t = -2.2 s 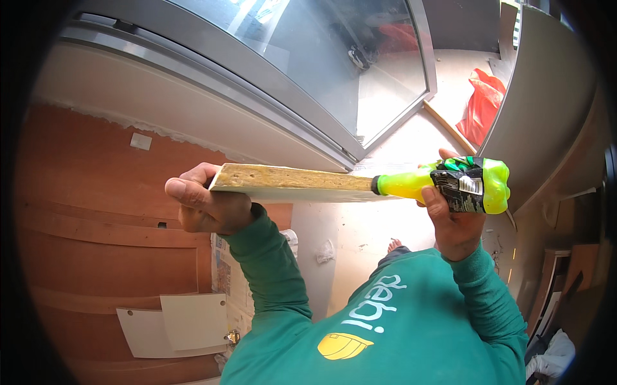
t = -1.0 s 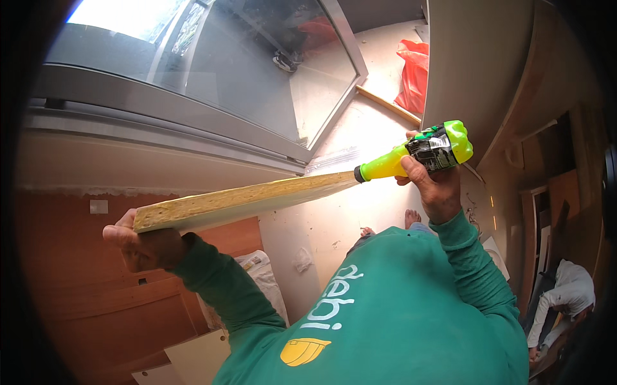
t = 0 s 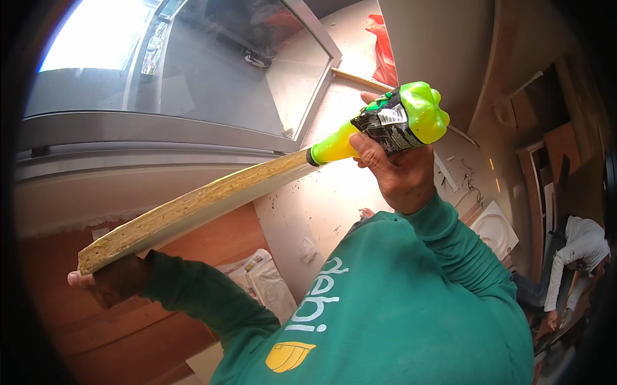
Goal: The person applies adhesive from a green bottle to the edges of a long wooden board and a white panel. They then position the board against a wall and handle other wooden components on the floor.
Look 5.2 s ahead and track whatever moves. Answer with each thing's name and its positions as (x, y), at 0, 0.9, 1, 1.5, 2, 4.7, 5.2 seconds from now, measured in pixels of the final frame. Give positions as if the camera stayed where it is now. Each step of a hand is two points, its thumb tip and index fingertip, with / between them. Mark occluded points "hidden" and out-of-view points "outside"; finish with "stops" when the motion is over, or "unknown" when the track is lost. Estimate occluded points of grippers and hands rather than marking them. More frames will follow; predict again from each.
green plastic glue bottle: (384, 125) (399, 113) (406, 113) (456, 101) (448, 115) (408, 134) (334, 123)
white board with raw wooden edge: (212, 202) (212, 200) (215, 197) (223, 190) (232, 196) hidden hidden
left hand: (77, 270)/(97, 255) (75, 248)/(78, 266) (72, 253)/(77, 264) (68, 252)/(70, 274) (64, 267)/(68, 276) unknown
right hand: (359, 137)/(368, 106) (379, 122)/(385, 107) (388, 119)/(393, 112) (452, 95)/(449, 97) (438, 113)/(437, 115) (407, 126)/(403, 136) (325, 118)/(329, 126)

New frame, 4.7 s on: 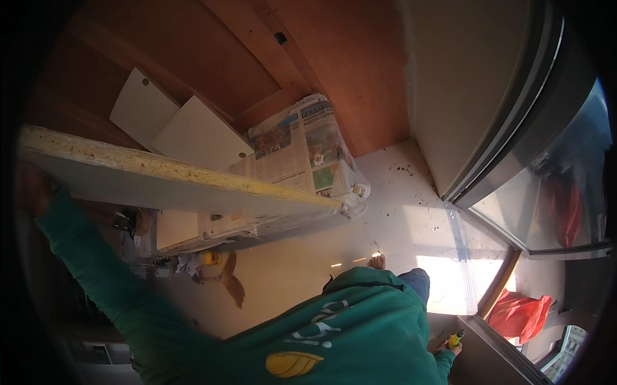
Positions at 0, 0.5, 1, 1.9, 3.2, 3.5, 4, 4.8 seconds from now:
green plastic glue bottle: (454, 340) (483, 281) (484, 266) (479, 283) hidden hidden hidden (347, 232)
white board with raw wooden edge: hidden hidden (227, 61) (227, 77) (248, 58) (238, 66) stops
right hand: (461, 339)/(455, 335) (489, 273)/(482, 275) (489, 259)/(482, 259) (408, 224)/(399, 223) (404, 183)/(399, 190) (416, 192)/(412, 201) (421, 203)/(420, 214) (346, 222)/(354, 232)

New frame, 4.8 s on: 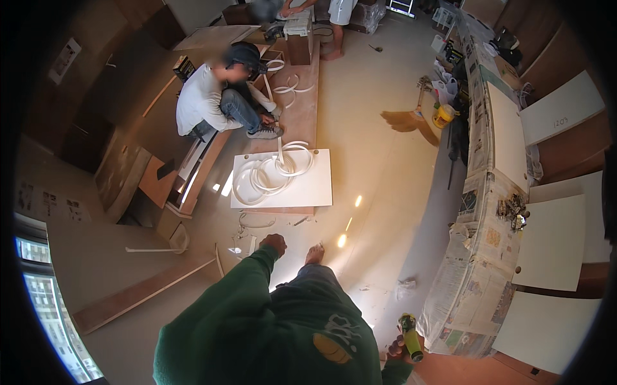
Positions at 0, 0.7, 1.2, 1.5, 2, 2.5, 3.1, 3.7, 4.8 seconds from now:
green plastic glue bottle: (411, 337) (460, 254) (515, 237) (515, 223) (522, 202) (512, 194) (505, 196) (498, 196) (502, 202)
glossy white panel with two hinge holes: (508, 140) (508, 140) (508, 140) (508, 140) (508, 140) (508, 140) (506, 139) (504, 140) (516, 122)
left hand: (280, 247)/(280, 247) (313, 197)/(314, 196) (366, 173)/(363, 171) (411, 134)/(407, 139) (492, 97)/(490, 96) (502, 100)/(499, 92) (506, 110)/(502, 104) (504, 109)/(500, 105) (529, 85)/(525, 85)
right hand: (418, 341)/(406, 344) (465, 253)/(457, 255) (520, 236)/(513, 224) (519, 226)/(514, 214) (526, 207)/(524, 200) (518, 200)/(514, 195) (511, 198)/(506, 201) (505, 199)/(499, 203) (508, 202)/(505, 210)

